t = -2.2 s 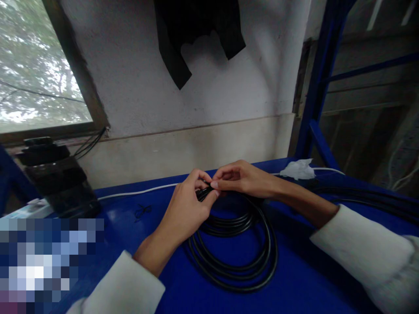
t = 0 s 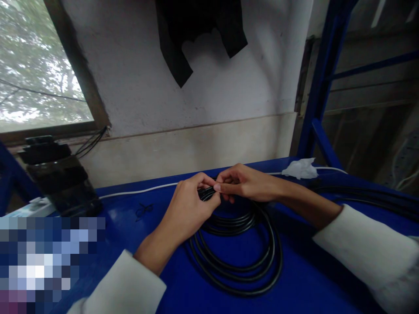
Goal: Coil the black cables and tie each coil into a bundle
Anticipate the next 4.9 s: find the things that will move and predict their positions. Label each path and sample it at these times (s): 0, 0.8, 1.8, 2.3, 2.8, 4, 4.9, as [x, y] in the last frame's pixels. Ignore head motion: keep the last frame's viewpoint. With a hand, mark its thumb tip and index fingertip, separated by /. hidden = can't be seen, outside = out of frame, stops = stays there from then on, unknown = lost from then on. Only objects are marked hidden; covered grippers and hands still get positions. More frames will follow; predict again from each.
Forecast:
coiled black cable: [234, 242] [233, 242] [232, 189] [230, 198] [230, 195] [226, 201] [226, 200]
left hand: [220, 191]/[223, 191] [219, 191]/[221, 189] [254, 209]/[238, 190] [257, 218]/[232, 218] [247, 216]/[239, 217] [254, 221]/[239, 220] [254, 220]/[237, 224]
right hand: [213, 192]/[221, 198] [214, 192]/[227, 197] [223, 153]/[234, 159] [215, 168]/[227, 176] [217, 167]/[231, 174] [213, 176]/[217, 181] [212, 178]/[217, 177]

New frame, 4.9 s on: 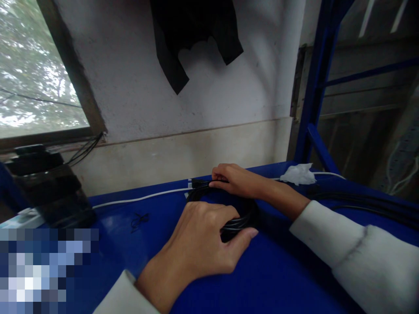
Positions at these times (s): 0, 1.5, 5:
right hand: [210, 185]/[215, 184] [211, 187]/[216, 186] [145, 221]/[148, 218]

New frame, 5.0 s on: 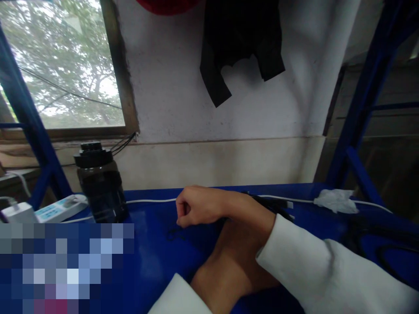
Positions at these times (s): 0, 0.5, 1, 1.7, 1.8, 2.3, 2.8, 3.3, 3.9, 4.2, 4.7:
coiled black cable: hidden [262, 213] [263, 213] [260, 222] [261, 223] [270, 226] [270, 231] [268, 231] stops
black twist tie: [177, 226] [174, 214] [175, 215] [236, 185] [245, 186] [250, 189] [258, 204] [258, 205] [257, 204] [256, 204] [258, 199]
right hand: [183, 226]/[185, 223] [174, 216]/[180, 215] [177, 221]/[175, 214] [237, 184]/[238, 181] [248, 187]/[247, 182] [254, 189]/[250, 187] [259, 204]/[254, 197] [256, 206]/[260, 203] [256, 200]/[254, 207] [255, 200]/[252, 207] [257, 195]/[251, 202]

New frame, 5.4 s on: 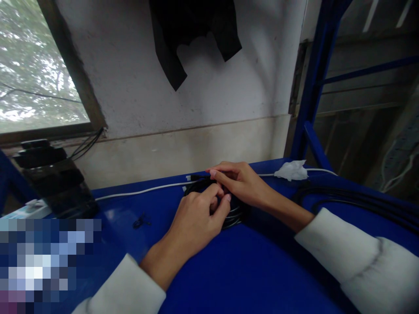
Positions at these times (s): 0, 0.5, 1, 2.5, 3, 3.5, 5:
black twist tie: [213, 178] [210, 181] [213, 179] [221, 197] [222, 198] [225, 199] [226, 193]
left hand: [227, 197]/[225, 203] [224, 196]/[223, 205] [223, 194]/[223, 200] [217, 188]/[226, 195] [220, 192]/[225, 197] [227, 195]/[227, 198] [226, 195]/[226, 198]
right hand: [209, 173]/[209, 184] [208, 179]/[204, 181] [212, 176]/[208, 181] [225, 206]/[218, 208] [224, 211]/[219, 212] [225, 206]/[217, 202] [230, 193]/[222, 192]

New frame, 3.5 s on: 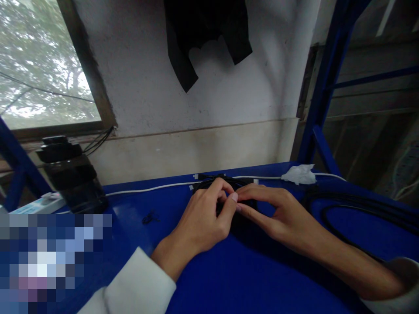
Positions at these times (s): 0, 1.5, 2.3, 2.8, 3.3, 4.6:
left hand: [238, 196]/[236, 199] [237, 196]/[236, 199] [237, 199]/[236, 204] [238, 204]/[238, 207] [238, 209]/[238, 208] [238, 198]/[251, 200]
right hand: [236, 206]/[227, 203] [241, 194]/[232, 193] [239, 197]/[228, 191] [239, 197]/[228, 193] [239, 198]/[228, 193] [244, 194]/[231, 188]

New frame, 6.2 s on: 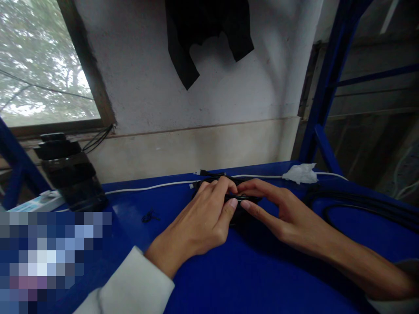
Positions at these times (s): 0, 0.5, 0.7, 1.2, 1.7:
left hand: [235, 202]/[240, 197] [243, 203]/[245, 202] [242, 204]/[245, 206] [246, 207]/[240, 204] [246, 207]/[240, 205]
right hand: [241, 202]/[231, 191] [239, 209]/[238, 204] [239, 207]/[238, 207] [239, 209]/[226, 203] [240, 208]/[227, 205]

